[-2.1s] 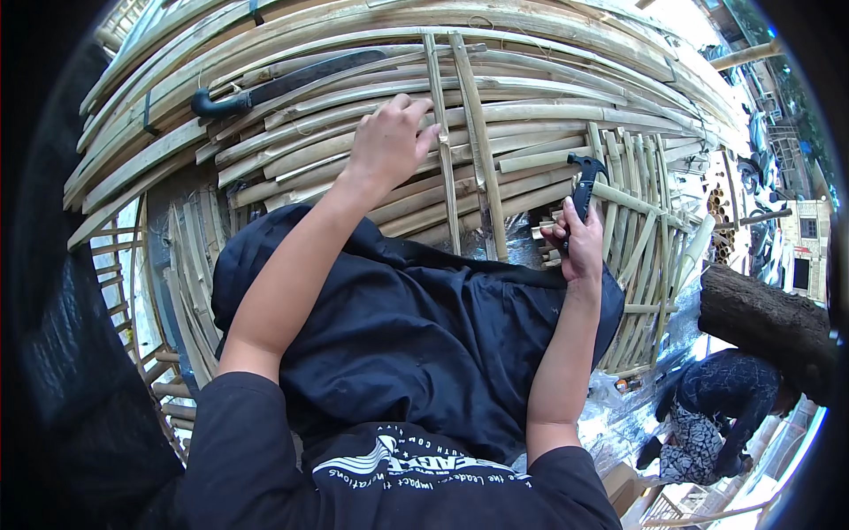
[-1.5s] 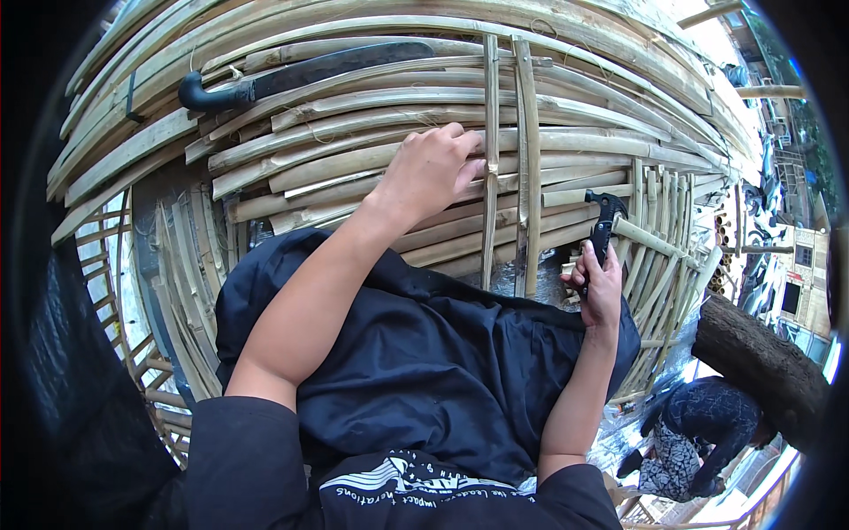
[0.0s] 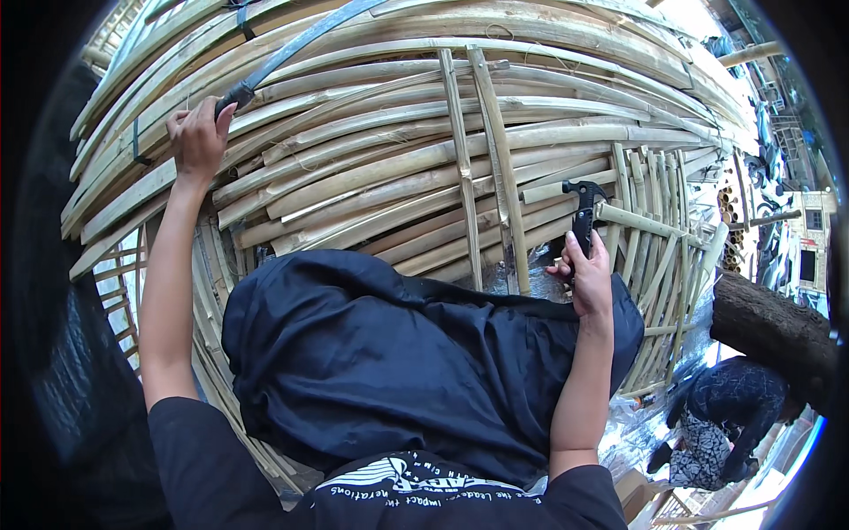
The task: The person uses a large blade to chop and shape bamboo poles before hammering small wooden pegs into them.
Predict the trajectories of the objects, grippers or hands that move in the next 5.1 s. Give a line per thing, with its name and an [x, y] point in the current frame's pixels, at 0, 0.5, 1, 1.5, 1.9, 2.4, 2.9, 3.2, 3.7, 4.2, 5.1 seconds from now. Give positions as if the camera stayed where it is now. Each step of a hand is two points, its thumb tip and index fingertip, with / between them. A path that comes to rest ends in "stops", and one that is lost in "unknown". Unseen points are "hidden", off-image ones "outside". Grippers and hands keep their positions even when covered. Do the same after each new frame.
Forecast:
machete with black handle: [276, 61] [368, 77] [376, 77] [373, 85] [389, 87] [393, 93] [397, 100] [400, 99] [400, 101] [399, 101] [394, 105]
small black claw hammer: [582, 223] [579, 224] [582, 225] [578, 224] [576, 225] [569, 224] [560, 157] [511, 75] [488, 90] [487, 84] [520, 93]
left hand: [234, 103]/[219, 105] [328, 117]/[302, 153] [349, 131]/[305, 137] [353, 134]/[331, 162] [361, 146]/[322, 150] [378, 153]/[334, 159] [381, 150]/[342, 158] stops
right hand: [568, 232]/[570, 237] [565, 232]/[566, 239] [568, 233]/[569, 240] [562, 234]/[565, 238] [561, 234]/[564, 240] [555, 234]/[557, 239] [549, 175]/[551, 183] [502, 91]/[514, 97] [483, 105]/[500, 112] [482, 105]/[502, 106] [489, 110]/[499, 118]

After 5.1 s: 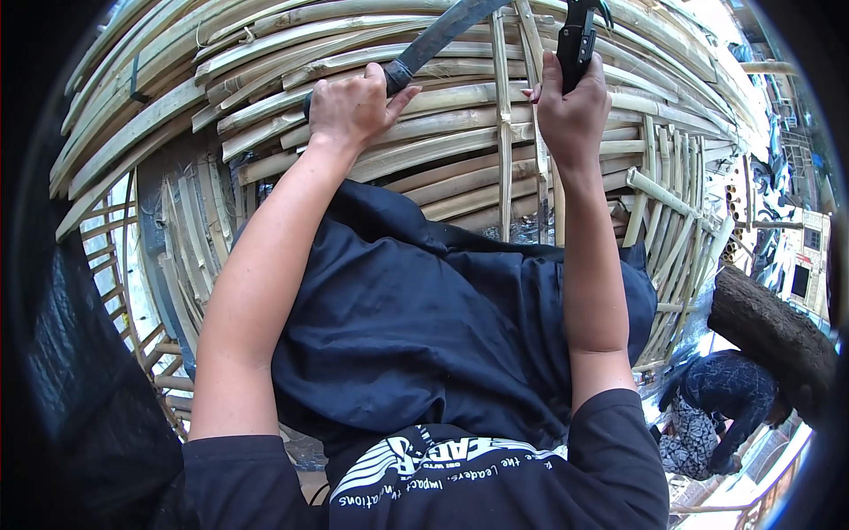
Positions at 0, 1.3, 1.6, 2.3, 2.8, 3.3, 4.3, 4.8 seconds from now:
machete with black handle: [427, 44] [447, 51] [448, 57] [440, 51] [437, 54] [436, 41] [426, 50] [431, 51]
small black claw hammer: [574, 44] [580, 61] [539, 42] [626, 49] [598, 54] [591, 63] [578, 48] [544, 44]
left hand: [415, 88]/[368, 92] [419, 104]/[374, 98] [420, 101]/[378, 97] [419, 100]/[374, 99] [417, 102]/[372, 100] [404, 92]/[354, 86] [401, 96]/[350, 90] [409, 96]/[357, 89]
right hand: [542, 54]/[548, 64] [565, 66]/[563, 79] [534, 50]/[553, 57] [600, 48]/[606, 58] [574, 59]/[577, 67] [575, 61]/[575, 69] [568, 26]/[564, 29] [538, 33]/[546, 31]

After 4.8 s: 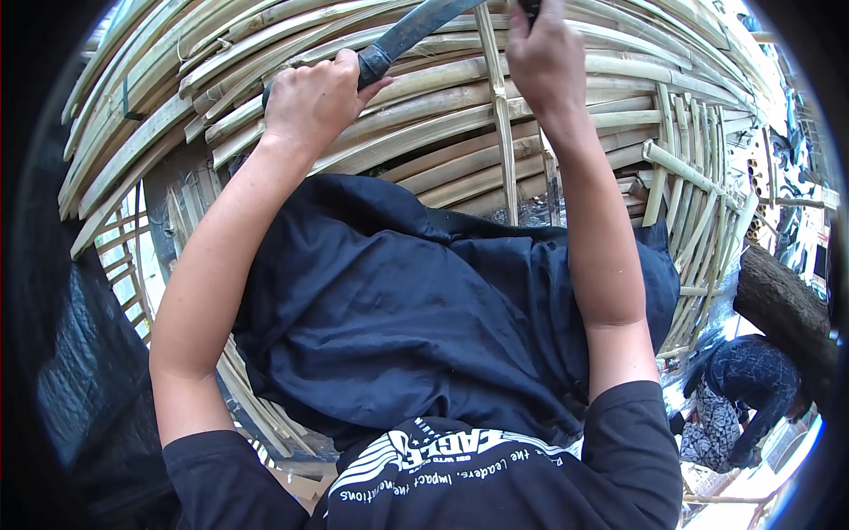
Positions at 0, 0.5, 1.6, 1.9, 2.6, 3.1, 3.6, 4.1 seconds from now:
machete with black handle: [409, 30] [404, 35] [409, 39] [402, 34] outside outside outside outside
small black claw hammer: [529, 7] [564, 16] [524, 17] [531, 10] [630, 168] [608, 159] [598, 156] [598, 153]
left hand: [391, 80]/[337, 80] [389, 80]/[334, 83] [393, 88]/[338, 87] [388, 80]/[331, 81] [321, 1]/[300, 48] [313, 29]/[277, 62] [314, 35]/[281, 63] [304, 27]/[266, 51]
right hand: outside outside outside [526, 4]/[532, 8] [630, 166]/[619, 175] [607, 164]/[598, 169] [596, 159]/[588, 163] [597, 159]/[586, 164]

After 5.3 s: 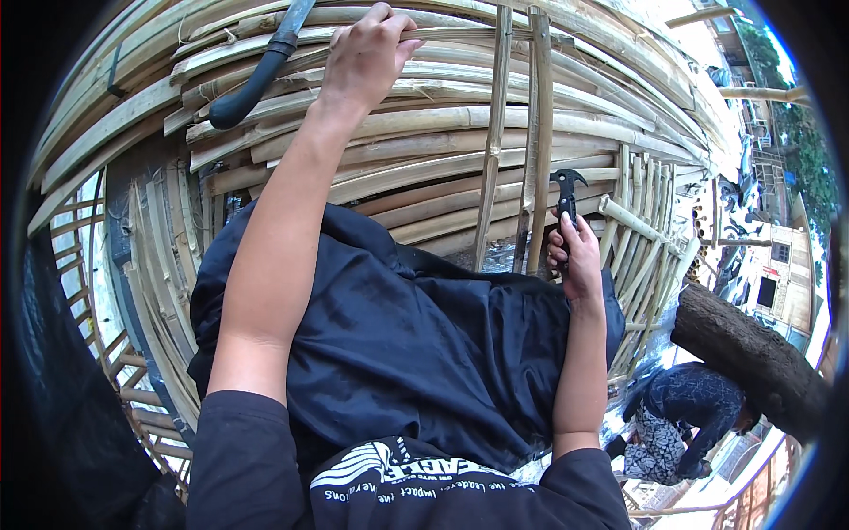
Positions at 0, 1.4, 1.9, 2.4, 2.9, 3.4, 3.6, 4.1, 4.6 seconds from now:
small black claw hammer: [566, 211] [563, 207] [564, 205] [556, 197] [544, 189] [544, 190] [543, 192] [545, 192] [551, 197]
long thin bamboo strip: [385, 36] [362, 44] stops
left hand: [420, 40]/[410, 29] [484, 23]/[472, 14] [435, 129]/[424, 126] [475, 160]/[451, 174] [487, 218]/[463, 202] [495, 222]/[479, 201] [490, 221]/[472, 209] [490, 175]/[495, 156] [410, 19]/[389, 21]
right hand: [563, 214]/[554, 215] [558, 216]/[555, 220] [546, 216]/[552, 220] [519, 208]/[552, 204] [505, 206]/[546, 194] [508, 206]/[547, 192] [507, 206]/[548, 192] [521, 201]/[550, 193] [535, 204]/[550, 198]

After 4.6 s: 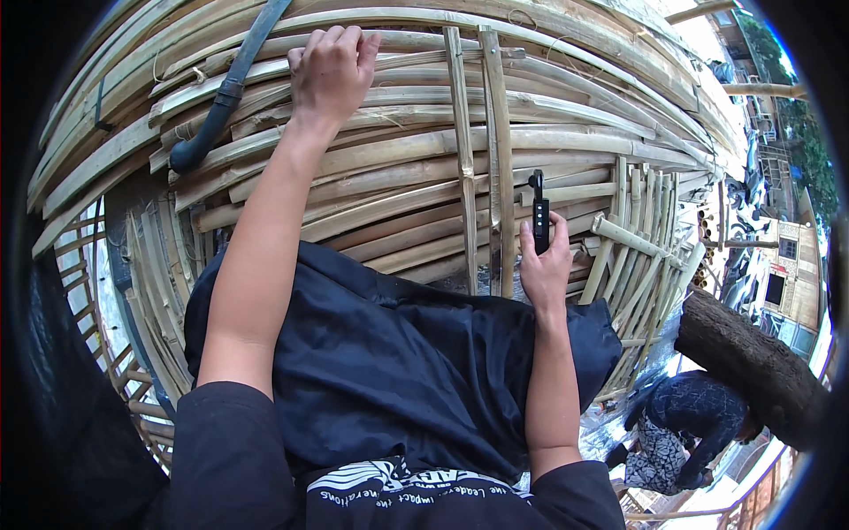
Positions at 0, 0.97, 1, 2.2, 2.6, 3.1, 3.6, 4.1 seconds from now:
machete with black handle: [247, 56] [247, 56] [247, 56] [249, 36] [255, 6] stops
small black claw hammer: [541, 217] [584, 225] [582, 229] [558, 219] [560, 219] [542, 204] [513, 203] [521, 216]
left hand: [380, 38]/[360, 42] [392, 63]/[385, 45] [387, 60]/[382, 44] [223, 113]/[205, 105] [208, 68]/[197, 55] [333, 94]/[320, 66] [330, 79]/[330, 68] [346, 89]/[348, 76]
right hand: [524, 225]/[541, 218] [560, 239]/[579, 231] [558, 240]/[577, 231] [536, 231]/[554, 220] [542, 230]/[556, 223] [531, 219]/[546, 218] [493, 220]/[518, 214] [503, 238]/[528, 230]

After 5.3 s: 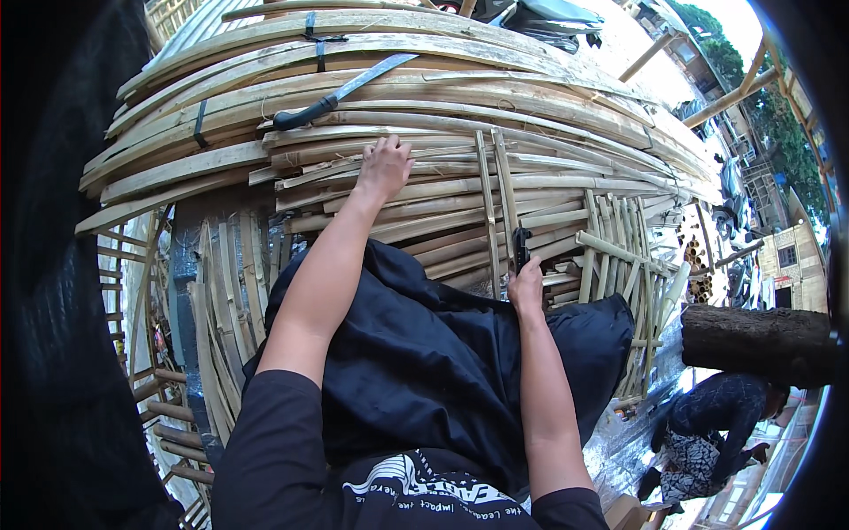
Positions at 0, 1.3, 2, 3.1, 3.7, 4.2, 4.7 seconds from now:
small black claw hammer: [521, 253] [524, 258] [531, 271] [526, 261] [547, 251] [512, 185] [528, 181]
long thin bamboo strip: [395, 158] [411, 161] [413, 171] [412, 164] stops
left hand: [411, 163]/[408, 153] [430, 160]/[437, 153] [438, 171]/[443, 167] [430, 160]/[435, 157] [452, 157]/[452, 136] [446, 150]/[427, 122] [445, 150]/[428, 117]
right hand: [512, 273]/[528, 263] [513, 275]/[529, 270] [517, 288]/[539, 282] [514, 276]/[532, 272] [537, 258]/[546, 261] [506, 194]/[513, 190] [507, 195]/[518, 190]

